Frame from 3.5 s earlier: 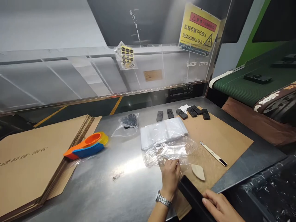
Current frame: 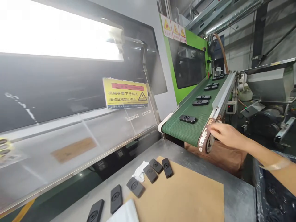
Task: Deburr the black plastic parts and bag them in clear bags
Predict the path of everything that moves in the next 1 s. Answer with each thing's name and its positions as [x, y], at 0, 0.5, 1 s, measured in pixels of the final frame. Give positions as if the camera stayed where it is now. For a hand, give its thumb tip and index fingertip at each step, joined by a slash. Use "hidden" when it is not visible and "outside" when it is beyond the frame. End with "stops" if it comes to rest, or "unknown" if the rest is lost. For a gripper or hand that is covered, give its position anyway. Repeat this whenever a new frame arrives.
black plastic shell: [188, 119] [175, 161] hidden

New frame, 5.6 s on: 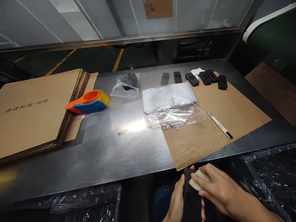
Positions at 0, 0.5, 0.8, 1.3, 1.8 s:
black plastic shell: [192, 196] [182, 169] [176, 170] [175, 167] [181, 173]
beige wedge-shaped pad: [200, 180] [187, 189] [201, 172] [198, 140] [201, 140]
left hand: [183, 170]/[204, 181] [172, 157]/[188, 166] [167, 157]/[180, 156] [186, 172]/[177, 155] [190, 180]/[182, 162]
right hand: [202, 189]/[191, 175] [193, 202]/[182, 184] [206, 177]/[197, 162] [196, 145]/[195, 134] [188, 170]/[180, 166]

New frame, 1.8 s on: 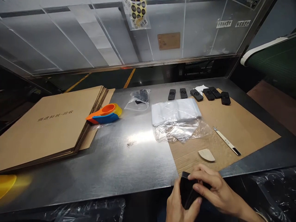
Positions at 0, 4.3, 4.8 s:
black plastic shell: [189, 190] [157, 182] [160, 185]
cream utility knife: [227, 142] [191, 208] [189, 212]
left hand: [198, 199]/[189, 178] [141, 185]/[158, 171] [144, 184]/[152, 163]
right hand: [195, 186]/[187, 181] [194, 216]/[184, 196] unknown

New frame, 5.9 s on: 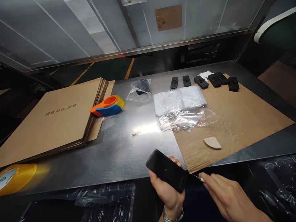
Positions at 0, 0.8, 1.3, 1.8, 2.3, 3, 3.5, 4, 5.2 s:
black plastic shell: [167, 170] [169, 171] [173, 168] [176, 167] [173, 165] [178, 162] [193, 169] [203, 186] hidden
cream utility knife: [203, 180] [207, 185] [205, 181] [204, 182] [208, 201] [203, 199] [200, 186] [206, 164] [204, 162]
left hand: [150, 167]/[160, 152] [153, 168]/[162, 151] [158, 159]/[179, 160] [163, 157]/[182, 159] [159, 159]/[172, 148] [166, 155]/[182, 156] [184, 155]/[198, 167] [192, 160]/[209, 172] unknown
right hand: [209, 186]/[199, 180] [209, 187]/[196, 175] [209, 185]/[200, 178] [207, 182]/[207, 188] [202, 190]/[203, 206] [196, 191]/[196, 197] [194, 193]/[204, 192] [197, 173]/[199, 165] [202, 168]/[210, 173]

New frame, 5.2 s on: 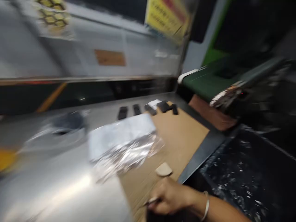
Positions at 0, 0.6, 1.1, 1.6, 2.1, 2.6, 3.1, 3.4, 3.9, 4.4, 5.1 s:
black plastic shell: hidden hidden [146, 219] [145, 217] outside [143, 217] outside outside outside outside [146, 179]
cream utility knife: [152, 202] [159, 208] [166, 214] [171, 201] [160, 186] [168, 219] [147, 212] [149, 209] [154, 201] [151, 206] [181, 152]

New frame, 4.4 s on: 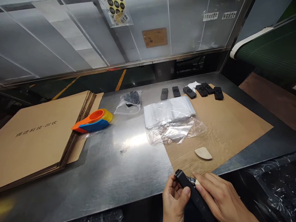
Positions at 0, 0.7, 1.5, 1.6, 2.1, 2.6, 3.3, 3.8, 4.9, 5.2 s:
black plastic shell: [194, 195] [189, 157] [183, 160] [183, 160] [183, 160] [183, 160] [183, 160] [183, 160] hidden hidden
cream utility knife: [197, 183] [226, 144] [226, 139] stops
small clear plastic bag: hidden hidden hidden hidden hidden hidden [178, 136] [154, 136] hidden hidden
left hand: [188, 187]/[183, 172] [186, 165]/[186, 145] [173, 151]/[180, 148] [172, 144]/[179, 139] [179, 137]/[181, 127] [177, 134]/[181, 129] [175, 126]/[176, 119] [150, 123]/[151, 119] unknown
right hand: [200, 187]/[190, 176] [216, 137]/[215, 133] [174, 137]/[175, 135] [175, 135]/[176, 133] [181, 126]/[181, 126] [186, 122]/[188, 124] [183, 127]/[183, 132] [179, 137]/[180, 137] unknown

